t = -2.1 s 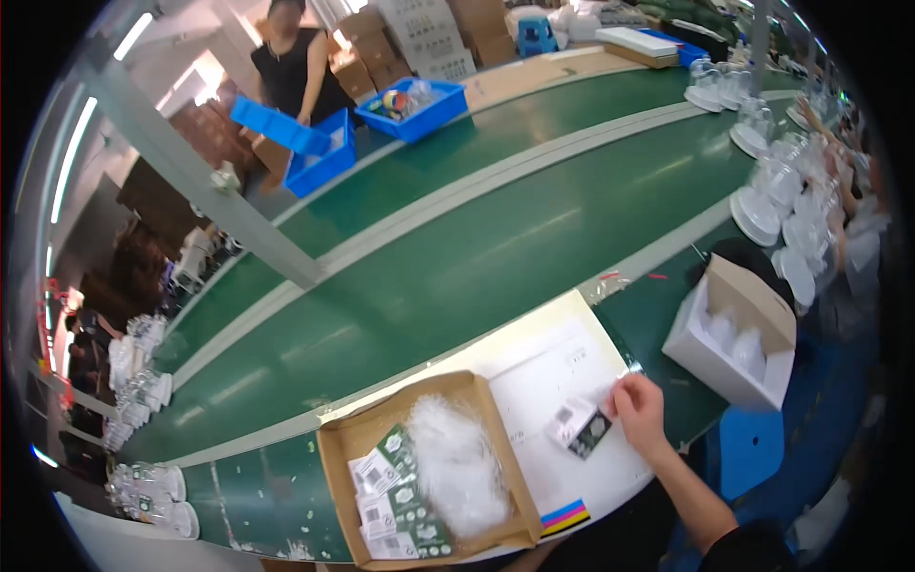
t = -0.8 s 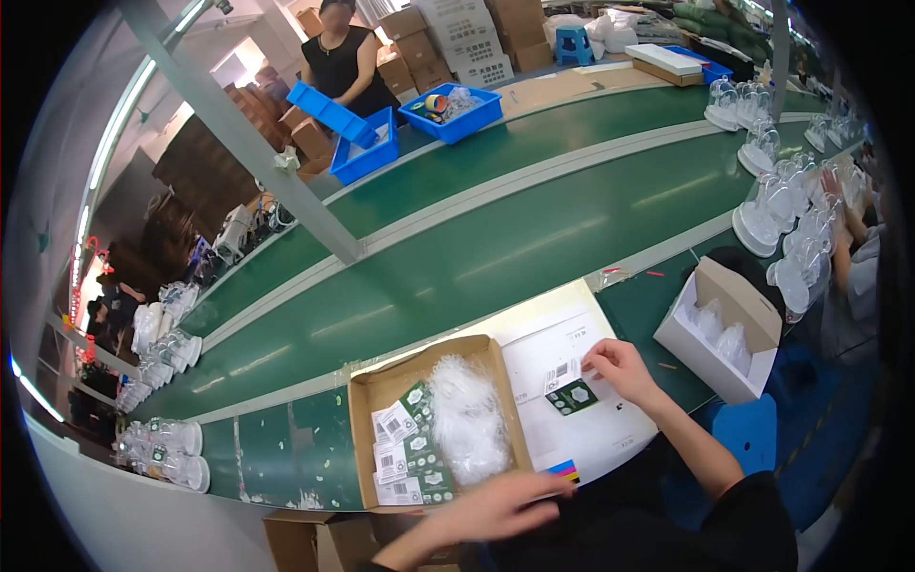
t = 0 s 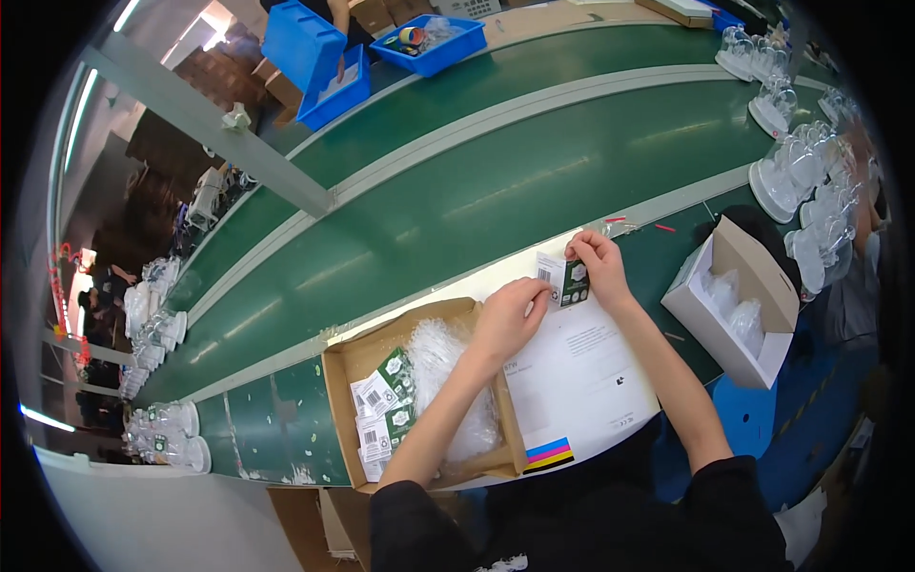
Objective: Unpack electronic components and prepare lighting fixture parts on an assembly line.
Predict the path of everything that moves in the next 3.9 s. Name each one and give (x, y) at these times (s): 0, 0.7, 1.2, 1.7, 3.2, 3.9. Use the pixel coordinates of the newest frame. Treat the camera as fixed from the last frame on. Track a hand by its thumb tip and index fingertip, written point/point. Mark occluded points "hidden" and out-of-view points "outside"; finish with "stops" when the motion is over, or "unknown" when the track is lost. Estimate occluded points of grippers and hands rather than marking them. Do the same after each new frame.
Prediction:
green and white hang tag: (562, 280) (557, 266) (573, 208) (565, 242) (572, 228) (582, 229)
shallow cardboard tray of tags and fasteners: (417, 398) (423, 406) (529, 365) (550, 361) stops
left hand: (544, 299)/(546, 294) (327, 407)/(318, 385) (399, 352)/(404, 339) (413, 269)/(422, 272) (415, 271)/(423, 274) (435, 269)/(444, 271)
right hand: (574, 242)/(570, 248) (580, 232)/(571, 236) (595, 181)/(584, 186) (578, 203)/(574, 206) (585, 198)/(580, 200) (606, 197)/(600, 198)

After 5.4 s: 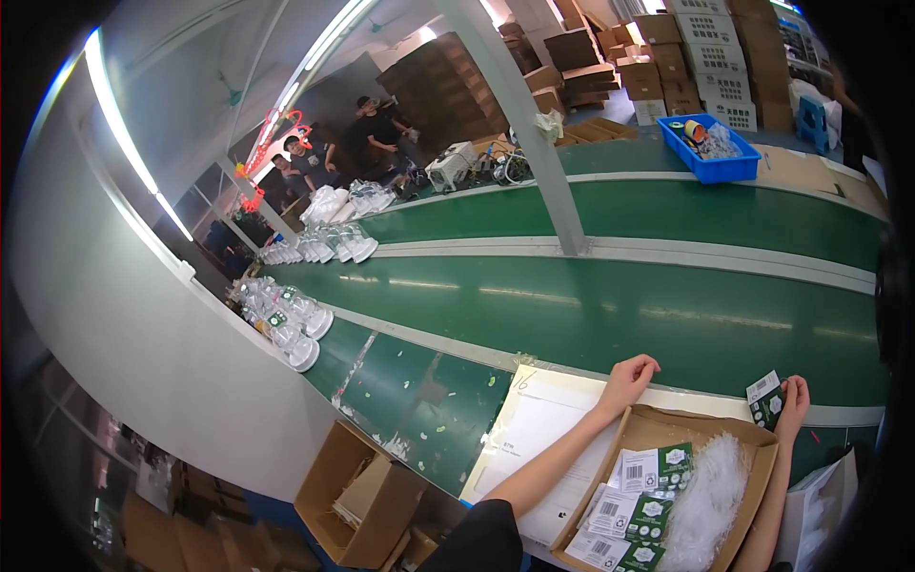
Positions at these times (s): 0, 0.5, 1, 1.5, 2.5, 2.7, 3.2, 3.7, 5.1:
green and white hang tag: (766, 399) (768, 399) (777, 407) (750, 399) (747, 395) (747, 393) (748, 395) hidden (747, 394)
left hand: (651, 364)/(655, 369) (655, 365)/(658, 370) (664, 363)/(668, 365) (626, 354)/(629, 356) stops
right hand: (792, 379)/(788, 380) (794, 381)/(790, 382) (803, 389)/(800, 389) (774, 375)/(771, 377) stops

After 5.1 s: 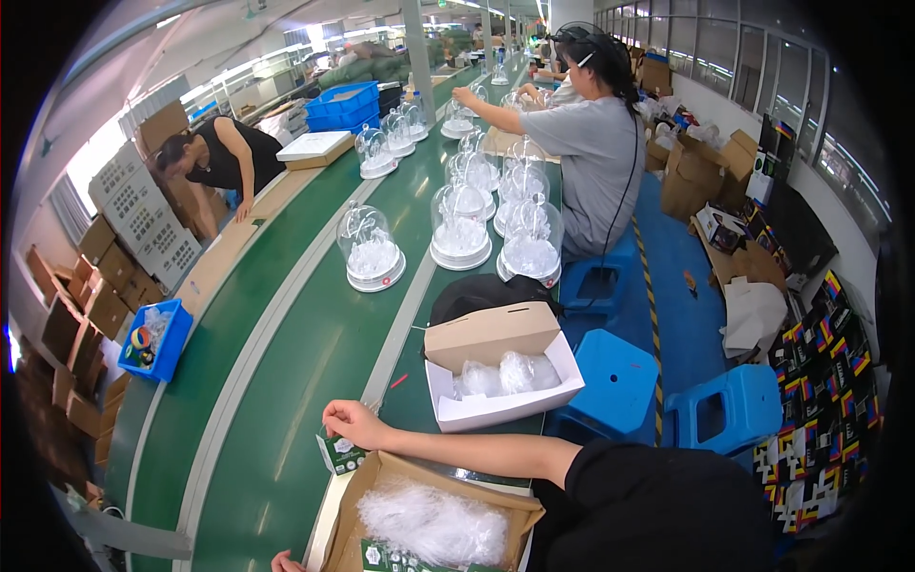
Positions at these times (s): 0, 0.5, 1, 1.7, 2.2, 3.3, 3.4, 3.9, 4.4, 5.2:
green and white hang tag: (339, 452) (339, 451) (339, 453) (338, 456) (358, 422) (362, 384) (363, 384) (363, 363) (365, 358) (360, 345)
left hand: (282, 558)/(285, 550) (283, 557)/(286, 550) (283, 557)/(285, 551) (280, 561)/(284, 557) (291, 537)/(297, 532) stops

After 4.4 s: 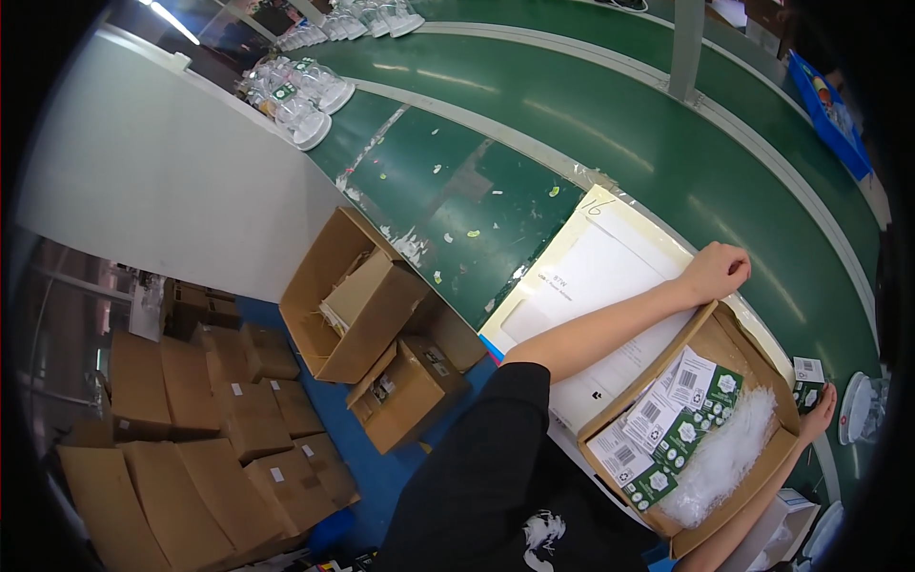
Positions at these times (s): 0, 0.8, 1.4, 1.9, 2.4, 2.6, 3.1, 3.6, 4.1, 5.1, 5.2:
green and white hang tag: (808, 383) (816, 379) (795, 377) (794, 376) (792, 377) (794, 376) (793, 377) (792, 376) (789, 371) (845, 370) (855, 340)
left hand: (744, 269)/(743, 275) (744, 266)/(744, 271) (728, 257)/(729, 264) (723, 251)/(725, 260) (723, 254)/(725, 263) (726, 253)/(727, 262) (725, 254)/(726, 262) (724, 254)/(725, 263) (720, 249)/(720, 257) (846, 358)/(858, 346) (864, 335)/(872, 324)
right hand: (829, 392)/(830, 383) (822, 391)/(837, 382) (823, 381)/(821, 376) (822, 379)/(818, 375) (820, 379)/(818, 373) (822, 378)/(819, 373) (822, 378)/(818, 374) (820, 378)/(818, 373) (817, 372)/(813, 369) (870, 364)/(869, 362) unknown

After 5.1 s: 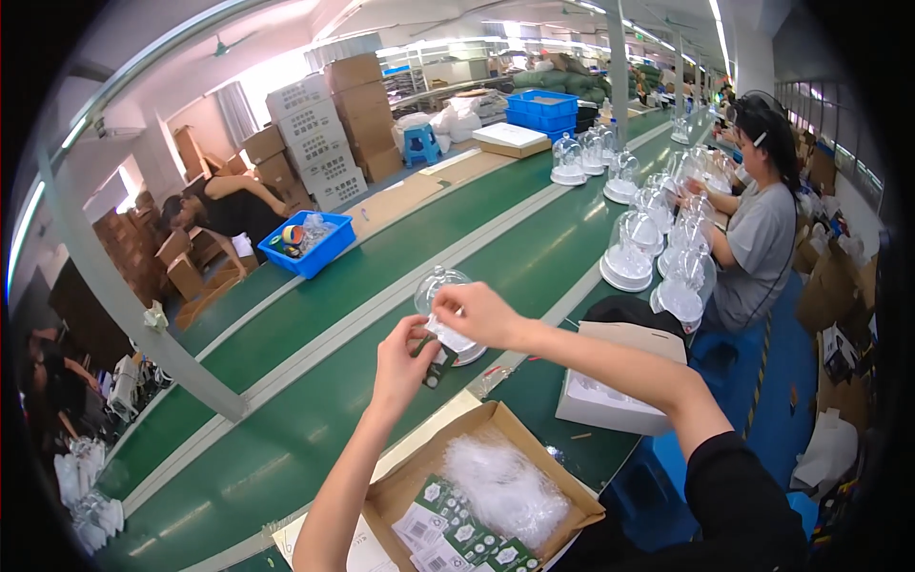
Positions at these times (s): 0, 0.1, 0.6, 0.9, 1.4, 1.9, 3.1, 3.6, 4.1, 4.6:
green and white hang tag: (443, 347) (422, 331) (421, 305) (415, 316) (407, 314) hidden hidden (316, 277) hidden hidden
clear dome lamp with white base: (452, 317) (452, 317) (452, 317) (452, 317) (452, 317) (409, 348) (368, 349) (284, 307) (274, 316) (227, 364)
left hand: (434, 346)/(428, 325) (421, 315)/(413, 302) (423, 288)/(416, 276) (415, 294)/(413, 279) (412, 299)/(410, 285) (422, 289)/(425, 284) (329, 431)/(332, 426) (323, 441)/(326, 436) (323, 443)/(326, 439) (308, 438)/(313, 434)
right hand: (438, 313)/(441, 309) (441, 286)/(443, 283) (433, 270)/(435, 270) (423, 275)/(426, 277) (424, 291)/(430, 291) (431, 283)/(433, 290) (374, 264)/(382, 255) (304, 254)/(307, 248) (277, 286)/(278, 273) (420, 431)/(399, 429)

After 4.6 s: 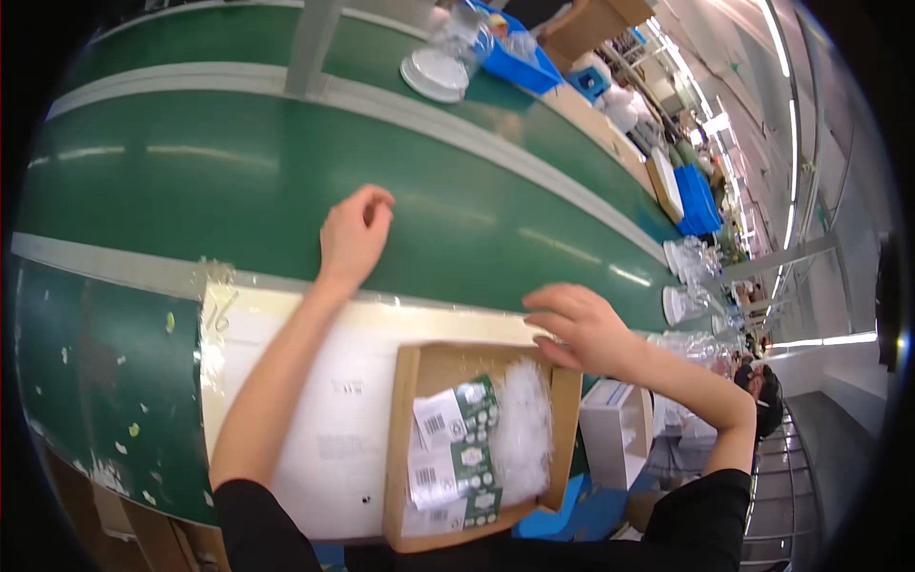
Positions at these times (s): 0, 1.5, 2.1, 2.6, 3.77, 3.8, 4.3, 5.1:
green and white hang tag: hidden (462, 416) (467, 441) (476, 475) (513, 361) (512, 360) (495, 388) (513, 390)
thin clear plastic tag fastener: hidden hidden hidden hidden (546, 364) (549, 363) (538, 363) (526, 371)
left hand: (380, 204)/(386, 205) (446, 425)/(442, 406) (417, 441)/(416, 433) (443, 488)/(441, 447) (511, 353)/(528, 331) (508, 354)/(523, 336) (509, 384)/(511, 370) (527, 410)/(518, 397)
right hand: (542, 336)/(533, 318) (498, 420)/(496, 414) (509, 446)/(502, 435) (512, 478)/(510, 467) (565, 352)/(556, 352) (567, 352)/(559, 351) (549, 359)/(548, 354) (540, 366)/(542, 365)

